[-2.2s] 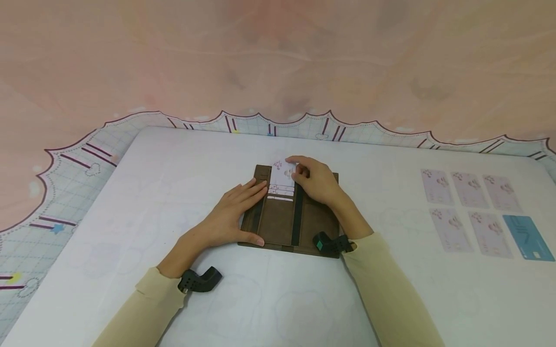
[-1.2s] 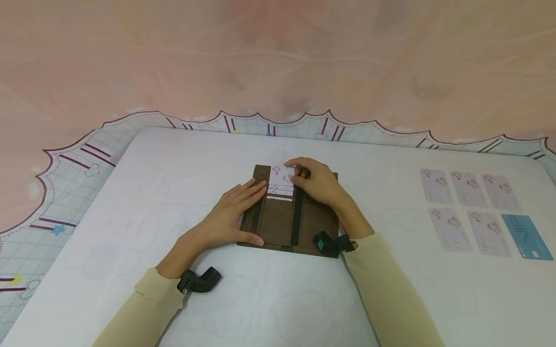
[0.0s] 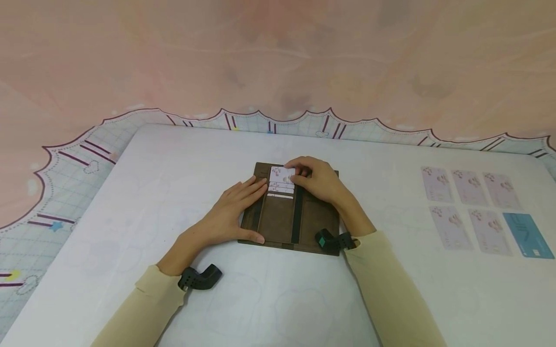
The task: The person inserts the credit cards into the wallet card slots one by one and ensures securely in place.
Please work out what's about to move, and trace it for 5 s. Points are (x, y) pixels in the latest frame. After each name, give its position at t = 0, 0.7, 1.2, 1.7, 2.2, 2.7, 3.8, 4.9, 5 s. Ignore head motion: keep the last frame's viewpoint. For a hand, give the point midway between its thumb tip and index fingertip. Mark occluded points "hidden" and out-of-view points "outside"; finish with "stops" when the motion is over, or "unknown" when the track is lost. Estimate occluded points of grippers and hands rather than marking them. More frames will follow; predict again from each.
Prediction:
right hand: (283, 172) (285, 172) (285, 174) (285, 175) (285, 177) (288, 175) (289, 174) (414, 190) (424, 195)

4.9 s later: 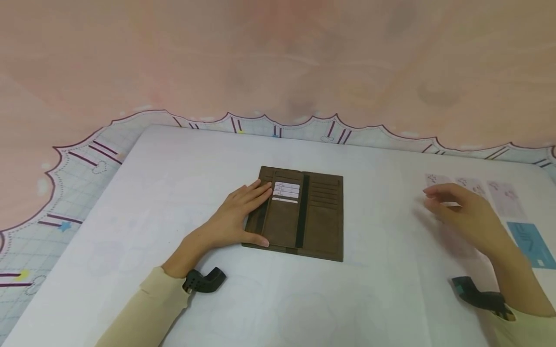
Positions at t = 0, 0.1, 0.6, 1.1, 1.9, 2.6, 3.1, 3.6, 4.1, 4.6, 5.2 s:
pale pink floral card: (455, 234) (455, 234) (455, 234) (455, 234) (461, 233) (456, 233) (434, 211) (399, 188) (367, 172) (337, 166) (316, 158)
right hand: (418, 197) (427, 202) (451, 225) (442, 228) (442, 229) (444, 218) (431, 193) (398, 170) (367, 158) (341, 153) (321, 148)

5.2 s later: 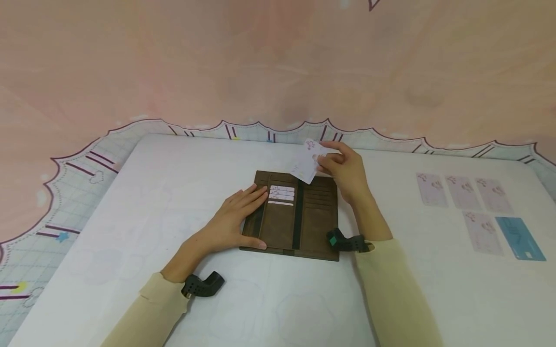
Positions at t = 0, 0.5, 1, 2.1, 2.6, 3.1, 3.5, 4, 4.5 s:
pale pink floral card: (308, 161) (294, 165) (292, 167) (287, 173) (285, 174) stops
right hand: (313, 151) (300, 157) (298, 159) (291, 164) (288, 166) (285, 169) stops

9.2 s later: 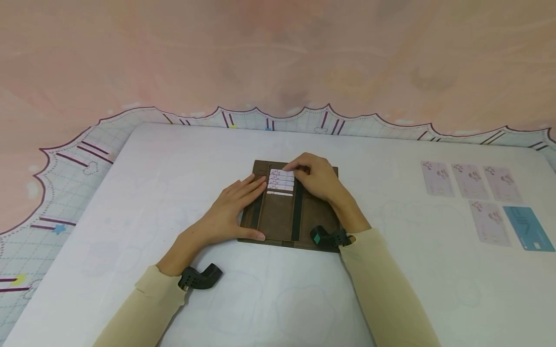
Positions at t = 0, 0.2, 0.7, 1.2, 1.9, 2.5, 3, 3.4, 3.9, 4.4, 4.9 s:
pale pink floral card: (437, 178) (437, 178) (437, 178) (437, 178) (437, 178) (437, 178) (437, 178) (430, 178) (424, 173) stops
right hand: (285, 170) (285, 170) (285, 170) (285, 171) (339, 158) (423, 165) (429, 175) (423, 176) (411, 171) stops

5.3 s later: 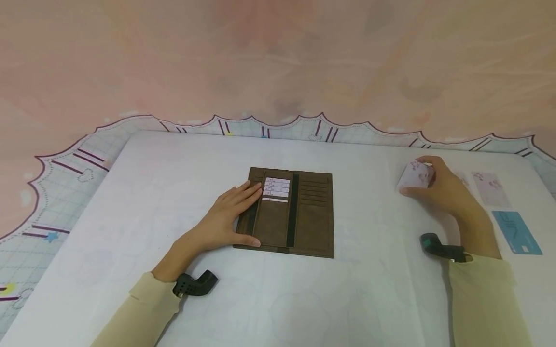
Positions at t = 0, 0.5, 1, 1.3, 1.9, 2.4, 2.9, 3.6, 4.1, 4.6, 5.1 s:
pale pink floral card: (414, 177) (409, 178) (388, 170) (374, 173) (337, 168) (319, 175) (316, 179) (314, 187) stops
right hand: (404, 173) (407, 162) (389, 157) (375, 162) (338, 156) (318, 164) (317, 167) (312, 175) stops

